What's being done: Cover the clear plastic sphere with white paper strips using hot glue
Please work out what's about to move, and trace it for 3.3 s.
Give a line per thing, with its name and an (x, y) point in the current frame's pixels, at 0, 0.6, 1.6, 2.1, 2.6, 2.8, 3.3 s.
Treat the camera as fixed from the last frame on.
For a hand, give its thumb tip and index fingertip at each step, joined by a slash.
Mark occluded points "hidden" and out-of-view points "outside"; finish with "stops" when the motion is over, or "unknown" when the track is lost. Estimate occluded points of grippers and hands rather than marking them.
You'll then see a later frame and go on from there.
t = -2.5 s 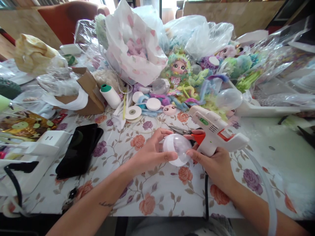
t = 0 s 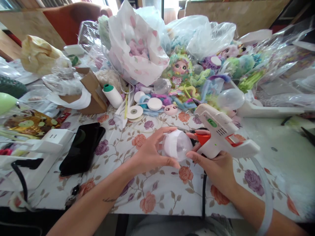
clear plastic sphere with white strip: (178, 146) (178, 147) (170, 133) (170, 135) (167, 132) (164, 130) (160, 126)
white hot glue gun with red trigger: (221, 130) (217, 130) outside outside outside outside outside
left hand: (181, 167)/(177, 130) (180, 157)/(178, 129) (170, 133)/(167, 119) (171, 135)/(169, 122) (165, 128)/(169, 125) (165, 128)/(166, 122) (159, 123)/(161, 118)
right hand: (187, 149)/(194, 151) (186, 148)/(192, 148) (299, 154)/(294, 151) (297, 143)/(295, 141) unknown

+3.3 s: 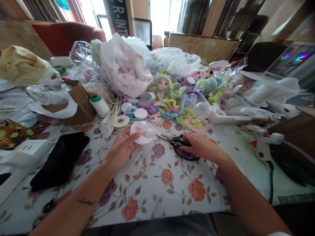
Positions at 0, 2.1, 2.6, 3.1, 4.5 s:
black-handled scissors: (178, 143) hidden hidden (177, 168) (177, 169)
left hand: (141, 130)/(144, 126) (139, 132)/(139, 122) (141, 133)/(141, 123) stops

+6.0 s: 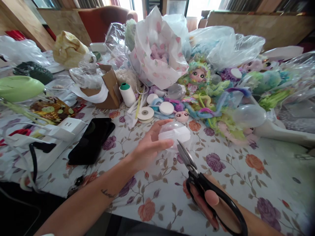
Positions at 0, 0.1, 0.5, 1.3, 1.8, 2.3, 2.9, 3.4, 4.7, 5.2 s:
clear plastic sphere with white strip: (175, 136) (174, 136) (174, 135) (172, 133) (172, 136) (170, 135) (177, 143) (175, 137) (170, 134) (169, 134)
black-handled scissors: hidden hidden (198, 178) (213, 167) (202, 164) (200, 165) (204, 161) stops
left hand: (174, 141)/(172, 122) (174, 141)/(173, 122) (173, 140)/(171, 122) (168, 132)/(167, 118) (169, 137)/(167, 123) (173, 138)/(171, 123) (177, 146)/(178, 128) (175, 140)/(174, 124) (175, 139)/(173, 120) (175, 140)/(172, 122)

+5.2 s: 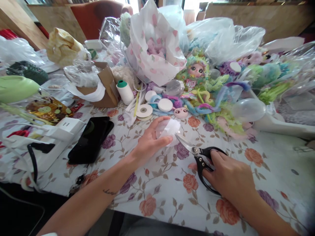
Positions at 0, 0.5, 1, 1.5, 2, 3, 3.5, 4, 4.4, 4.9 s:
right hand: (207, 159)/(212, 166) (208, 161)/(211, 166) (210, 163)/(211, 167) (209, 162)/(211, 167) (210, 162)/(213, 168) (209, 164)/(212, 171) (211, 165)/(213, 171) (211, 165)/(213, 172) (211, 164)/(213, 171) (207, 162)/(213, 170)

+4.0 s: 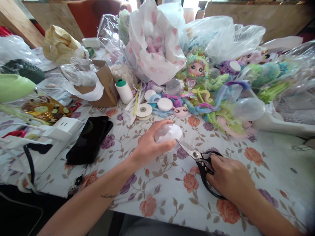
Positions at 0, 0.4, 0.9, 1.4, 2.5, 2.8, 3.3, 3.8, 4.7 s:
clear plastic sphere with white strip: (168, 134) (168, 134) (168, 133) (167, 132) (167, 132) (167, 132) (165, 131) (173, 132) (178, 139)
black-handled scissors: (202, 159) (202, 158) (202, 157) (202, 157) (202, 157) (202, 157) (212, 148) (204, 143) (221, 149)
left hand: (175, 142)/(172, 123) (174, 141)/(172, 123) (174, 140)/(172, 122) (175, 141)/(170, 119) (174, 141)/(170, 119) (175, 141)/(170, 119) (173, 135)/(168, 118) (173, 130)/(171, 120) (181, 146)/(177, 124)
right hand: (211, 164)/(214, 172) (211, 164)/(213, 170) (207, 162)/(213, 170) (207, 160)/(213, 169) (207, 159)/(213, 168) (210, 161)/(213, 170) (209, 150)/(221, 162) (207, 145)/(209, 142) (200, 138)/(201, 144)

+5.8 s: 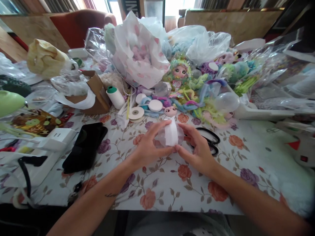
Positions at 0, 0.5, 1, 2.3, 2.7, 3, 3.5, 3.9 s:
clear plastic sphere with white strip: (170, 135) (171, 138) (170, 138) (171, 137) (171, 140) (173, 138) (174, 139) (159, 131)
black-handled scissors: (206, 138) (206, 138) (206, 138) (206, 138) (206, 138) (206, 138) (206, 138) (194, 137)
left hand: (176, 147)/(171, 122) (176, 148)/(173, 125) (170, 145)/(170, 125) (174, 147)/(168, 124) (179, 153)/(173, 124) (179, 152)/(168, 125) (172, 138)/(166, 126) (166, 133)/(163, 120)
right hand: (176, 145)/(177, 125) (177, 145)/(178, 129) (176, 147)/(177, 130) (177, 143)/(177, 127) (177, 139)/(175, 127) (188, 132)/(180, 126) (172, 153)/(171, 129) (191, 140)/(199, 138)

